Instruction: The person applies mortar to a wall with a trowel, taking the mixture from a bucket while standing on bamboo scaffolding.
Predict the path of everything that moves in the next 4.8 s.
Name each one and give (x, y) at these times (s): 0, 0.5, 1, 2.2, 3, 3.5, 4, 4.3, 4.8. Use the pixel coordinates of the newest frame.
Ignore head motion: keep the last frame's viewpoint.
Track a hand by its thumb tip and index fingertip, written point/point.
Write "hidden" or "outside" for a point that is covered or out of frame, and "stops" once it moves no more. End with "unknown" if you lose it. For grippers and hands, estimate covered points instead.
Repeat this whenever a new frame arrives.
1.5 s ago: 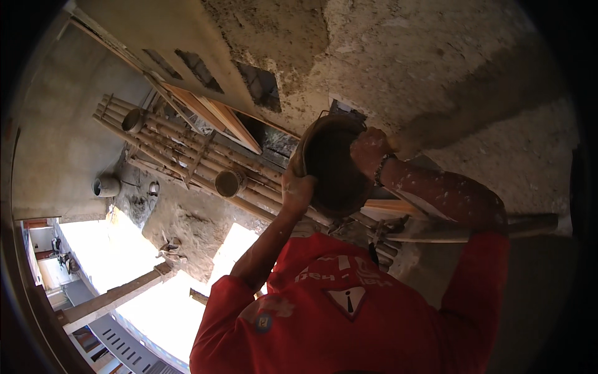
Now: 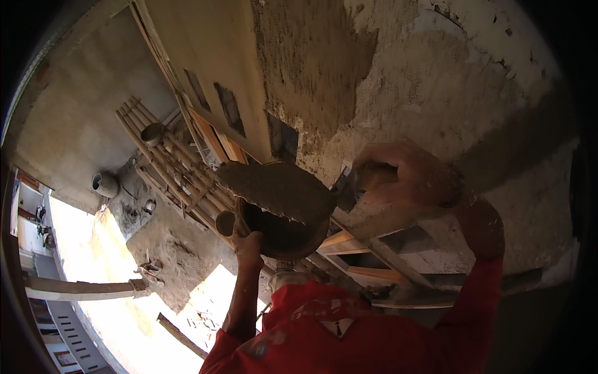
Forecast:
mortar-coated bucket with wire handle: (282, 223) (283, 213) (317, 199) (278, 204) (331, 200) (329, 201) (313, 213) (317, 213) (350, 209)
masonry trowel with wooden handle: (299, 192) (417, 41) (336, 198) outside (343, 200) (344, 205) (360, 183) (430, 83) (368, 202)
left hand: (259, 236)/(249, 213) (257, 235)/(247, 214) (289, 215)/(282, 187) (255, 228)/(246, 208) (306, 212)/(298, 185) (300, 217)/(290, 193) (283, 232)/(271, 207) (289, 234)/(278, 208) (324, 221)/(318, 190)
right hand: (371, 198)/(356, 165) (449, 76)/(447, 57) (350, 211)/(348, 204) (434, 10)/(431, 0) (368, 212)/(361, 201) (378, 218)/(375, 202) (416, 176)/(409, 164) (463, 127)/(462, 109) (386, 217)/(381, 207)

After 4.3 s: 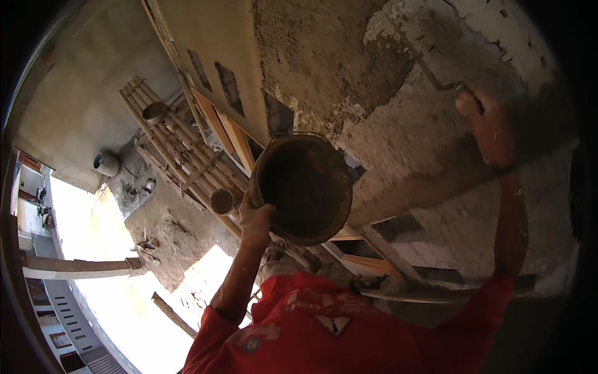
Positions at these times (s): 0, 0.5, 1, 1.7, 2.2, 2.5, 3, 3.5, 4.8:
mortar-coated bucket with wire handle: (302, 189) (334, 185) (324, 175) (291, 182) (331, 191) (361, 195) (347, 188) (285, 189) (351, 182)
masonry trowel with wooden handle: (420, 62) (357, 182) (334, 184) (399, 51) (384, 173) (377, 189) (351, 193) (325, 112) (356, 194)
left hand: (272, 208)/(264, 182) (307, 195)/(302, 165) (291, 189)/(285, 162) (261, 207)/(251, 181) (298, 206)/(290, 176) (331, 207)/(323, 173) (312, 206)/(302, 175) (249, 216)/(232, 187) (318, 198)/(306, 160)
right hand: (454, 108)/(455, 92) (374, 199)/(370, 189) (363, 203)/(363, 187) (456, 71)/(455, 54) (409, 182)/(408, 168) (391, 205)/(387, 194) (380, 214)/(377, 197) (430, 142)/(425, 100) (373, 208)/(369, 194)

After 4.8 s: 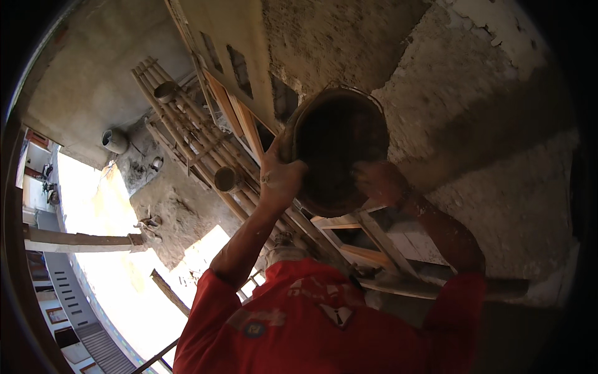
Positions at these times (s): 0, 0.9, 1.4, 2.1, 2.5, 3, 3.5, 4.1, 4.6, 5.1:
mortar-coated bucket with wire handle: (336, 152) (272, 144) (307, 158) (330, 169) (296, 167) (259, 176) (287, 169) (294, 160) (271, 156) (240, 181)
masonry trowel with wooden handle: (346, 170) outside (370, 130) (338, 188) (317, 175) (321, 149) (328, 170) (316, 179) (292, 163) (313, 135)
left hand: (303, 164)/(296, 131) (239, 173)/(226, 143) (277, 174)/(270, 147) (304, 184)/(297, 155) (271, 186)/(261, 163) (240, 196)/(229, 178) (265, 188)/(255, 163) (278, 179)/(268, 148) (251, 177)/(239, 156) (226, 200)/(216, 186)
right hand: (361, 185)/(359, 171) outside (419, 139)/(413, 116) (349, 203)/(345, 194) (343, 194)/(343, 179) (357, 159)/(357, 150) (360, 182)/(349, 166) (321, 190)/(318, 184) (317, 179)/(315, 168) (334, 141)/(335, 138)

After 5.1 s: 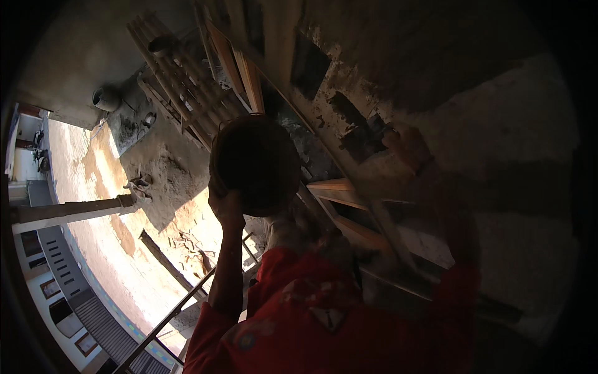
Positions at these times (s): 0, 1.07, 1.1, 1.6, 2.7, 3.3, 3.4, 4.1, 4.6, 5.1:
mortar-coated bucket with wire handle: (255, 165) (315, 130) (314, 130) (310, 139) (303, 129) (252, 142) (239, 151) (301, 153) (371, 162) (377, 161)
masonry trowel with wooden handle: (360, 122) (315, 145) (314, 147) (335, 154) (322, 154) (277, 143) (273, 150) (336, 168) (378, 174) (374, 172)
left hand: (236, 191)/(222, 170) (281, 165)/(265, 136) (280, 163)/(264, 135) (281, 164)/(270, 128) (271, 163)/(255, 126) (233, 170)/(214, 154) (226, 180)/(206, 161) (276, 179)/(266, 148) (341, 186)/(356, 149) (340, 178)/(335, 143)
right hand: (387, 136)/(386, 130) (308, 177)/(302, 162) (307, 177)/(300, 160) (336, 173)/(331, 156) (331, 169)/(328, 158) (327, 161)/(325, 147) (323, 159)/(322, 141) (366, 189)/(364, 176) (384, 189)/(381, 185) (387, 201)/(389, 194)

